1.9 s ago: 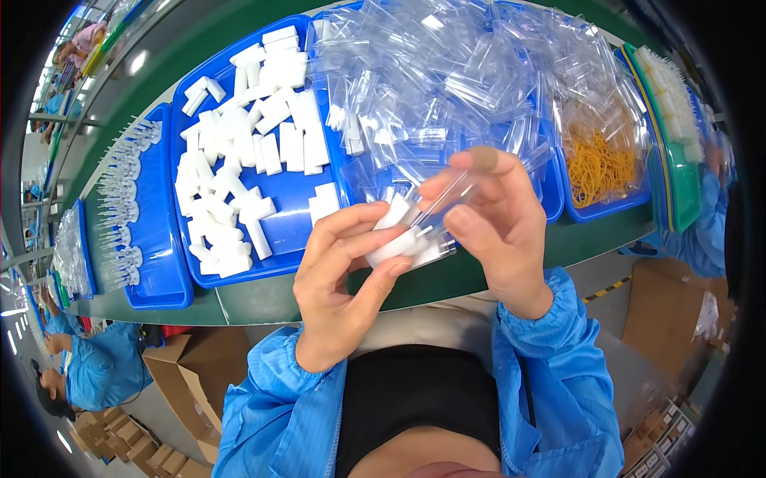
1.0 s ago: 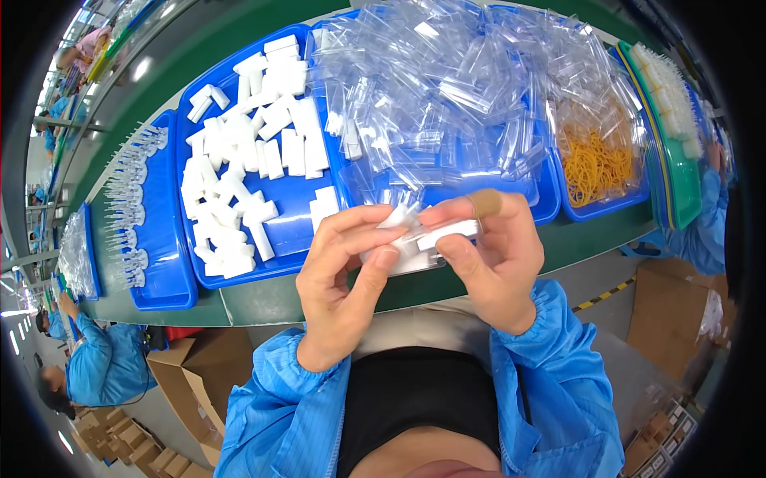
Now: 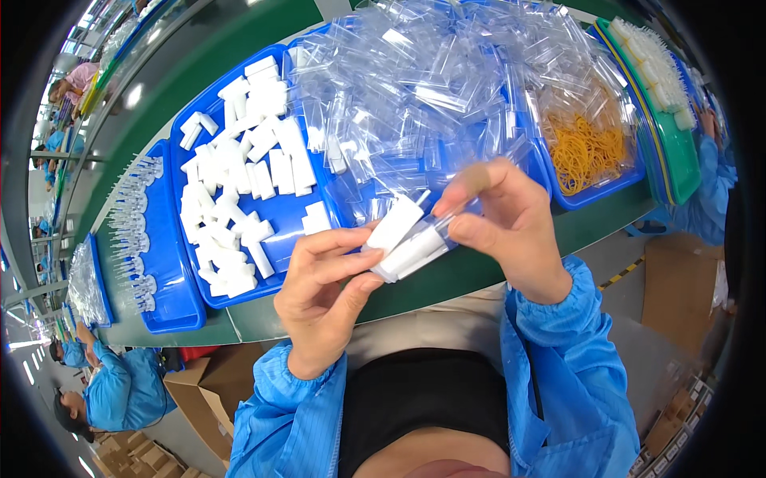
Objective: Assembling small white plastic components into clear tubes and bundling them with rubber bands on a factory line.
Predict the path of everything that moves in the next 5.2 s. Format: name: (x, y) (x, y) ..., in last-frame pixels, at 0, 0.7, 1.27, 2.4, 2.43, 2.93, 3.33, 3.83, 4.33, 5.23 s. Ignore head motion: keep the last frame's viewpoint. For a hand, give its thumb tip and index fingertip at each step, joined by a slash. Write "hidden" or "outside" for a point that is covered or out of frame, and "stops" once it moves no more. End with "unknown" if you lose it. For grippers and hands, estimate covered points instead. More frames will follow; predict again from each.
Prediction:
bundle of white inserts on a pronged holder: (405, 239) (408, 247) (396, 250) (404, 245) (404, 245) (387, 239) (388, 247) (393, 243) (404, 248) (387, 254)
clear plastic tube: (421, 243) (427, 260) hidden hidden hidden hidden hidden hidden hidden hidden
clear plastic tube: hidden hidden hidden (464, 184) (460, 184) (432, 212) (430, 231) (435, 232) (422, 249) hidden
left hand: (380, 278)/(377, 254) (397, 286)/(379, 231) (395, 287)/(379, 242) (404, 276)/(393, 243) (404, 276)/(392, 243) (395, 266)/(380, 235) (395, 264)/(384, 245) (400, 266)/(393, 232) (399, 297)/(392, 263) (404, 258)/(428, 238)
right hand: (445, 231)/(445, 197) (435, 272)/(438, 229) (420, 286)/(418, 246) (468, 179)/(464, 130) (463, 178)/(463, 129) (425, 223)/(450, 179) (417, 247)/(444, 201) (425, 242)/(450, 196) (437, 234)/(446, 195) (407, 285)/(385, 225)

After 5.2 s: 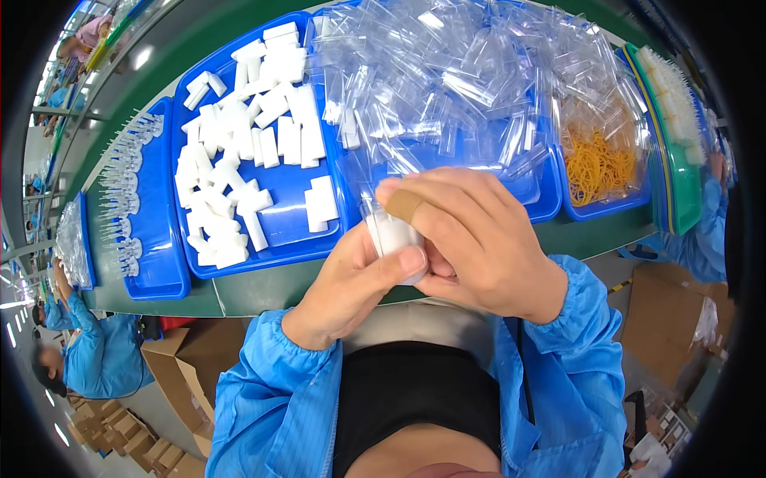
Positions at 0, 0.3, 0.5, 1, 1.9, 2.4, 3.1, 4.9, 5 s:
bundle of white inserts on a pronged holder: (396, 239) (419, 247) (410, 271) (392, 267) (371, 239) (435, 286) (431, 327) (430, 248) (428, 249)
yellow rubber band: hidden hidden hidden hidden (459, 236) (403, 283) (465, 240) (431, 247) (429, 248)
left hand: (416, 245)/(439, 228) (461, 274)/(465, 230) (462, 295)/(449, 215) (466, 306)/(432, 256) (450, 246)/(415, 230) (469, 303)/(465, 261) (482, 336)/(465, 306) (425, 295)/(408, 214) (420, 294)/(404, 217)
right hand: (412, 274)/(400, 207) (436, 281)/(412, 214) (433, 307)/(402, 246) (606, 173)/(614, 160) (479, 237)/(486, 240) (413, 332)/(394, 239) (479, 182)/(503, 88) (456, 264)/(444, 210) (460, 264)/(448, 210)

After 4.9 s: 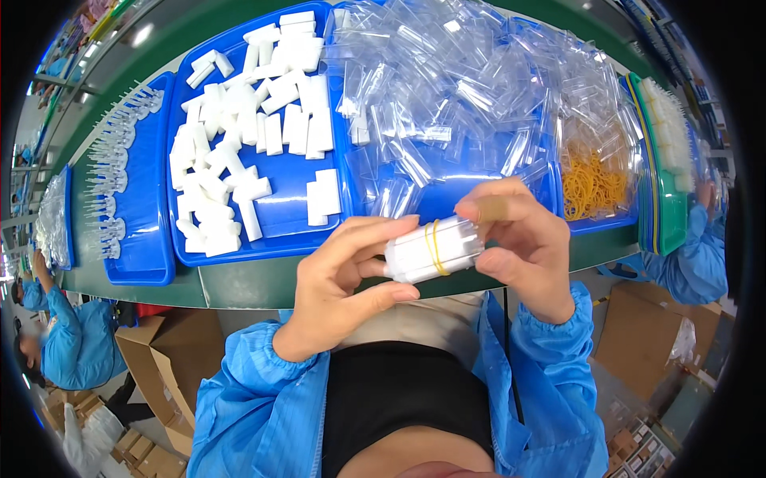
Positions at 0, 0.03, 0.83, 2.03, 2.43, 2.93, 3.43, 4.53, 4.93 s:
bundle of white inserts on a pronged holder: (433, 250) (432, 251) (424, 266) (425, 260) (398, 263) (428, 278) (437, 268) (432, 310) (434, 312)
yellow rubber band: (434, 249) (433, 250) (420, 283) (417, 285) (397, 287) (426, 299) (434, 274) (417, 312) (418, 314)
left hand: (424, 296)/(414, 214) (419, 295)/(409, 217) (450, 287)/(451, 231) (455, 289)/(441, 237) (438, 298)/(429, 252) (462, 311)/(464, 289) (466, 307)/(464, 268) (433, 348)/(450, 312) (434, 353)/(447, 324)
right hand: (458, 267)/(452, 214) (462, 267)/(456, 214) (429, 295)/(428, 228) (455, 305)/(476, 211) (464, 285)/(478, 211) (429, 333)/(415, 243) (433, 301)/(432, 231) (483, 428)/(484, 350) (482, 429)/(489, 351)

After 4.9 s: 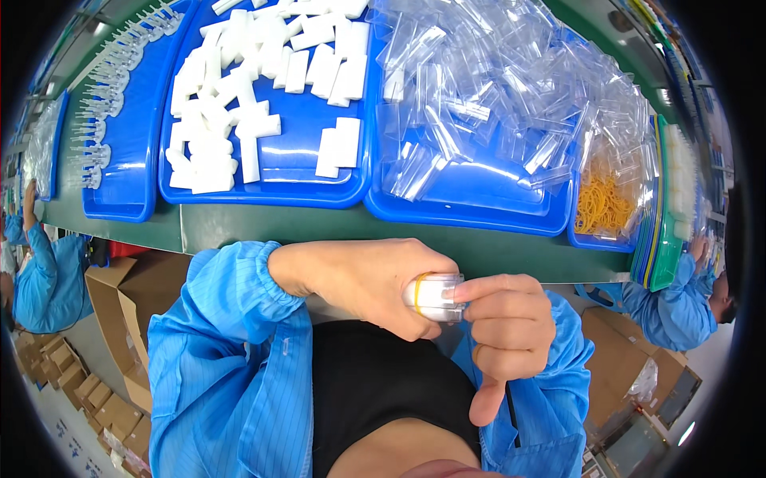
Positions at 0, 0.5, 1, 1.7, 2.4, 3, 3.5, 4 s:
bundle of white inserts on a pronged holder: (433, 296) (430, 323) (467, 246) (464, 275) (438, 206) (433, 248) (465, 228) (470, 223)
yellow rubber band: (416, 295) (415, 318) hidden hidden hidden hidden (465, 248) (469, 227)
left hand: (428, 341)/(444, 312) (414, 366)/(439, 341) (477, 301)/(486, 248) (499, 276)/(508, 269) (489, 245)/(490, 200) (485, 276)/(481, 253) (471, 248)/(486, 171) (454, 242)/(464, 186)
right hand: (470, 429)/(487, 347) (501, 442)/(497, 363) (490, 351)/(515, 288) (455, 286)/(487, 211) (461, 281)/(530, 185) (422, 259)/(439, 215) (445, 272)/(480, 185) (468, 260)/(503, 160)

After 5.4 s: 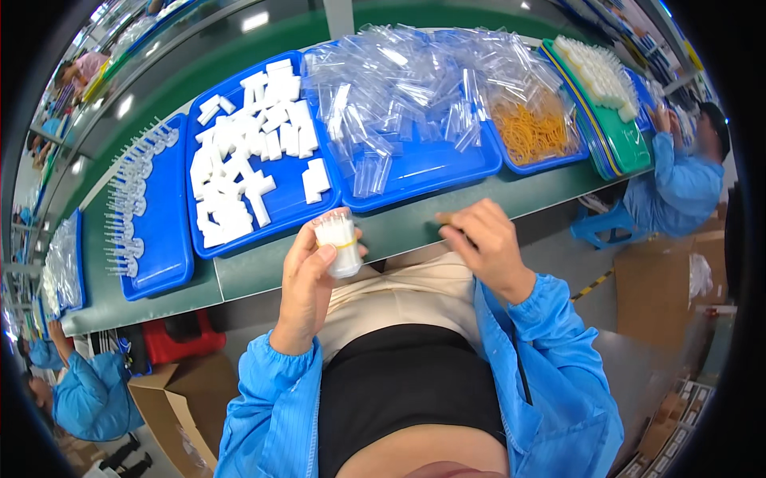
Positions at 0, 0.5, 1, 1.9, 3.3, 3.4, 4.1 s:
bundle of white inserts on a pronged holder: (337, 244) (382, 246) (395, 236) (413, 226) (418, 242) stops
yellow rubber band: (340, 245) (373, 247) (385, 242) (402, 235) (409, 246) stops
metal tweezers: hidden (466, 194) (461, 210) (492, 156) (467, 184) (473, 192) (475, 195)
left hand: (336, 243)/(345, 214) (393, 249)/(394, 226) (423, 253)/(410, 212) (439, 241)/(422, 209) (442, 258)/(426, 229) stops
right hand: (445, 237)/(442, 216) (464, 221)/(451, 200) (465, 221)/(468, 211) (488, 165)/(491, 149) (452, 207)/(448, 186) (452, 218)/(452, 194) (459, 213)/(460, 191)

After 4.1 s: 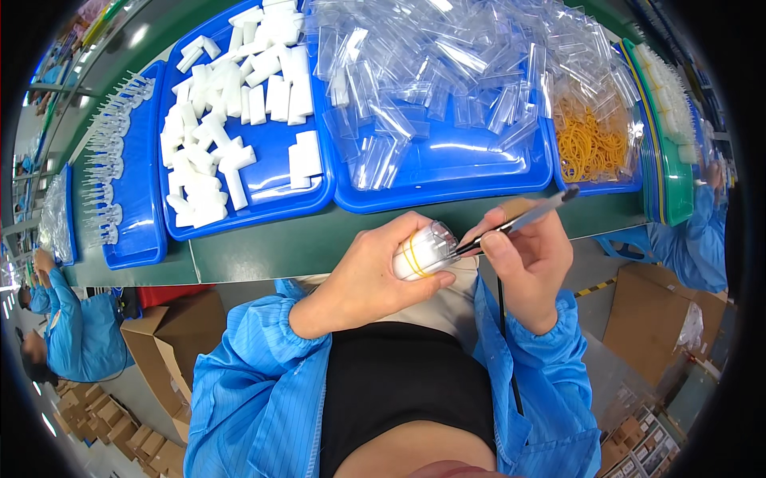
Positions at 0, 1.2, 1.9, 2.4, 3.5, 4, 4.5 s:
bundle of white inserts on a pronged holder: (425, 251) (440, 256) (417, 241) (418, 267) (689, 161) hidden hidden
yellow rubber band: (412, 257) (434, 263) (423, 238) (418, 273) hidden hidden hidden
metal tweezers: (511, 225) (536, 213) hidden hidden hidden hidden hidden
left hand: (448, 281)/(438, 240) (448, 269)/(463, 223) (406, 218)/(449, 211) (384, 209)/(461, 236) (424, 282)/(424, 222) (246, 232)/(259, 174) (130, 168)/(124, 164)
right hand: (484, 240)/(492, 209) (532, 217)/(529, 189) (503, 256)/(494, 223) (415, 296)/(423, 217) (697, 165)/(704, 174) (689, 163)/(694, 165) unknown

